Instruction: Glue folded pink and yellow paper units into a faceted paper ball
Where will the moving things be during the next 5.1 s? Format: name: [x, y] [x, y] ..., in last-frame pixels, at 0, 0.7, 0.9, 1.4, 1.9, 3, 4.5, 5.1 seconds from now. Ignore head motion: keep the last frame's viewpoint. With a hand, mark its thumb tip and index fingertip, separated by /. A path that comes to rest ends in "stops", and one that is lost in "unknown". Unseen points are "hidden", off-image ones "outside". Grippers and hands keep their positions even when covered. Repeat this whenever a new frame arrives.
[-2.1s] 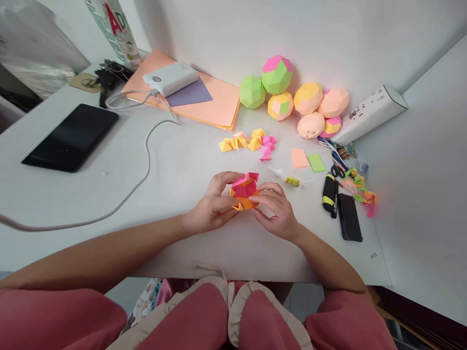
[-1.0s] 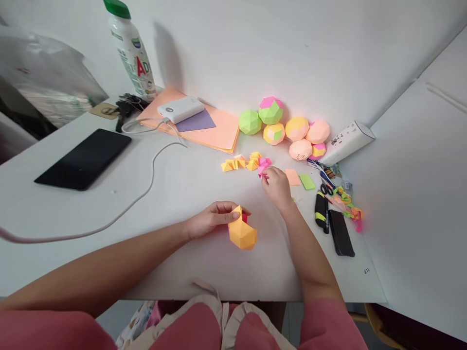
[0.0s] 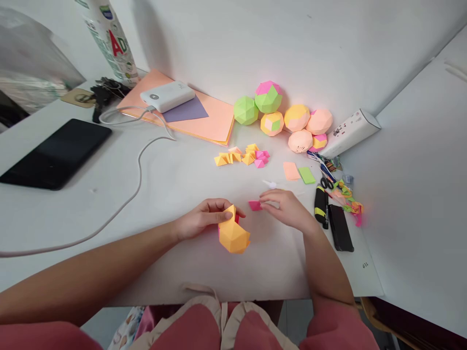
small glue bottle with yellow label: [274, 188] [279, 192] [270, 203] [258, 214] [255, 215] [251, 220] [255, 213] [259, 191]
right hand: [264, 203]/[258, 206] [279, 199]/[279, 184] [274, 213]/[277, 197] [264, 229]/[269, 206] [264, 232]/[266, 208] [263, 241]/[264, 217] [274, 222]/[277, 207] [262, 195]/[267, 198]

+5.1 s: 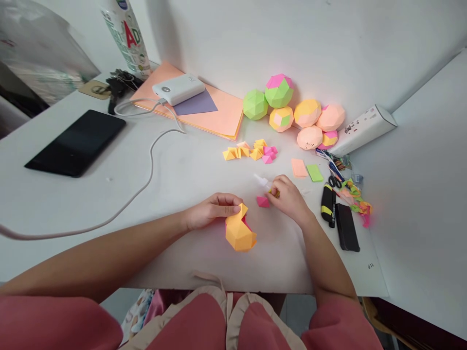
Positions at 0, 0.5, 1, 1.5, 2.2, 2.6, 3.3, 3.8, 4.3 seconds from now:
folded pink paper unit: [263, 201] [259, 203] [254, 207] [253, 207] [248, 210] stops
right hand: [269, 191]/[275, 195] [260, 199]/[258, 201] [256, 202]/[255, 199] [256, 201]/[256, 200] [253, 205]/[253, 204] stops

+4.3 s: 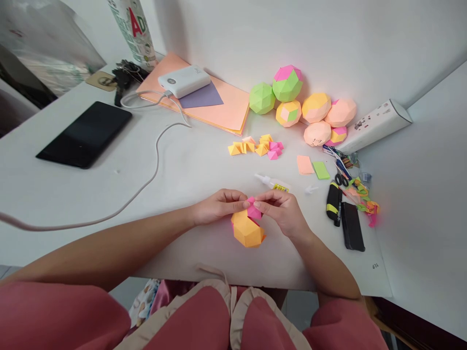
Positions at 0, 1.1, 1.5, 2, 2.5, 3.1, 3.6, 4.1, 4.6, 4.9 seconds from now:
unfinished yellow and pink paper ball: [247, 226] [247, 226] [248, 225] [253, 208] [251, 213] [246, 215] [249, 216] [246, 210] [243, 214] [243, 215]
folded pink paper unit: [254, 208] [253, 208] [252, 208] [252, 196] [250, 199] [248, 198] [248, 198] [245, 192] [246, 195] [247, 196]
small glue bottle with yellow label: [275, 185] [275, 185] [275, 185] [275, 185] [276, 186] [276, 179] [266, 196] [275, 183] [280, 182] [282, 177]
left hand: [250, 204]/[251, 213] [248, 212]/[249, 215] [248, 210]/[249, 214] [249, 208]/[255, 204] [249, 212]/[255, 210] [249, 206]/[251, 210] [250, 204]/[253, 207] [249, 198]/[249, 201] [249, 202]/[250, 205] [250, 201]/[249, 206]
right hand: [256, 203]/[256, 202] [252, 208]/[253, 206] [252, 206]/[252, 205] [260, 206]/[260, 188] [277, 195]/[274, 184] [276, 191]/[275, 180] [257, 208]/[267, 189] [277, 194]/[287, 183] [275, 189]/[279, 177] [282, 183]/[281, 173]

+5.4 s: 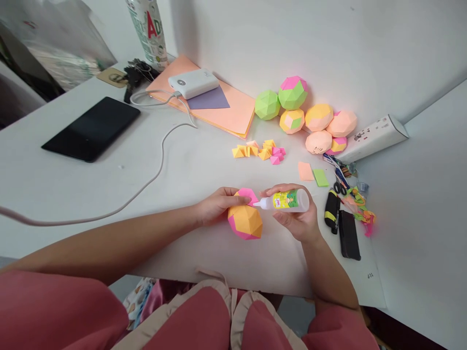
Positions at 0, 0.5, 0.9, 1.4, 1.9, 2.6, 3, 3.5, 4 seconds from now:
unfinished yellow and pink paper ball: [245, 216] [246, 214] [247, 213] [247, 213] [246, 214] [247, 226] [248, 225] [253, 202] [251, 216]
folded pink paper unit: [248, 195] [248, 195] [247, 194] [248, 195] [249, 196] [252, 212] [255, 210] [262, 200] [260, 204]
small glue bottle with yellow label: [285, 200] [284, 209] [284, 210] [282, 212] [297, 185] [284, 186] stops
left hand: [252, 200]/[251, 205] [252, 197]/[252, 204] [251, 197]/[253, 203] [252, 198]/[253, 203] [252, 200]/[252, 206] [252, 217]/[256, 222] [253, 210]/[254, 209] [253, 226]/[260, 186] [249, 222]/[259, 197]
right hand: [274, 214]/[281, 193] [269, 221]/[283, 201] [267, 222]/[283, 202] [265, 224]/[281, 204] [288, 187]/[293, 181] [273, 195]/[274, 199] [258, 214]/[260, 221] [261, 203]/[254, 203] [266, 206]/[271, 220]

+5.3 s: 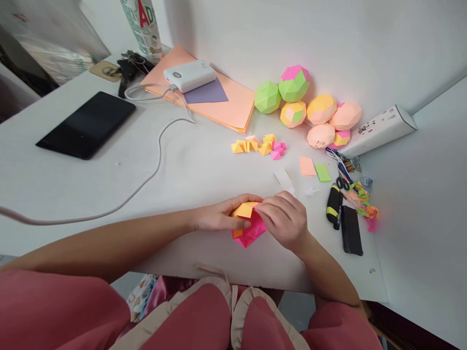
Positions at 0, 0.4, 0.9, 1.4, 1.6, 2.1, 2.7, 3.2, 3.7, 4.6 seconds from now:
unfinished yellow and pink paper ball: [248, 223] [248, 223] [248, 223] [247, 222] [248, 221] [247, 218] [249, 207] [249, 209] [250, 205] [252, 208]
left hand: [252, 224]/[265, 204] [252, 222]/[265, 204] [252, 223]/[265, 204] [251, 223]/[265, 205] [251, 223]/[266, 204] [249, 226]/[267, 204] [247, 221]/[264, 194] [247, 220]/[264, 195] [248, 218]/[263, 190] [250, 227]/[265, 188]
right hand: [263, 207]/[260, 212] [264, 208]/[259, 213] [265, 207]/[258, 212] [266, 207]/[260, 214] [266, 207]/[260, 215] [266, 208]/[261, 218] [264, 210]/[259, 217] [257, 213]/[257, 220] [258, 215]/[258, 223] [257, 217]/[257, 224]

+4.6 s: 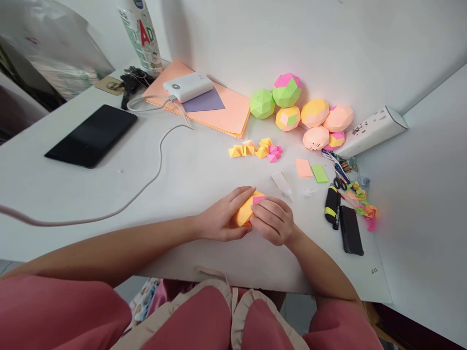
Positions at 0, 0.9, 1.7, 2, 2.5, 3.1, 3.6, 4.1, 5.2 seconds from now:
unfinished yellow and pink paper ball: [249, 209] [249, 208] [247, 204] [250, 203] [256, 211] [251, 203] [251, 212] [249, 217] [248, 219]
folded pink paper unit: [258, 200] [254, 198] [251, 199] [249, 192] [250, 196] [255, 185] [254, 196] [255, 199] [256, 202]
small glue bottle with yellow label: [282, 185] [282, 185] [282, 185] [282, 185] [282, 185] [282, 185] [287, 179] [304, 193] [293, 205]
left hand: [248, 228]/[260, 189] [246, 207]/[253, 186] [247, 210]/[250, 183] [245, 199]/[249, 177] [246, 203]/[251, 179] [248, 200]/[253, 180] [248, 222]/[257, 185] [248, 229]/[258, 193] [250, 231]/[260, 198]
right hand: [254, 218]/[254, 224] [269, 193]/[267, 184] [255, 207]/[258, 189] [264, 206]/[262, 181] [263, 207]/[261, 188] [285, 181]/[285, 179] [277, 185]/[281, 178] [308, 199]/[301, 179] [284, 219]/[290, 197]

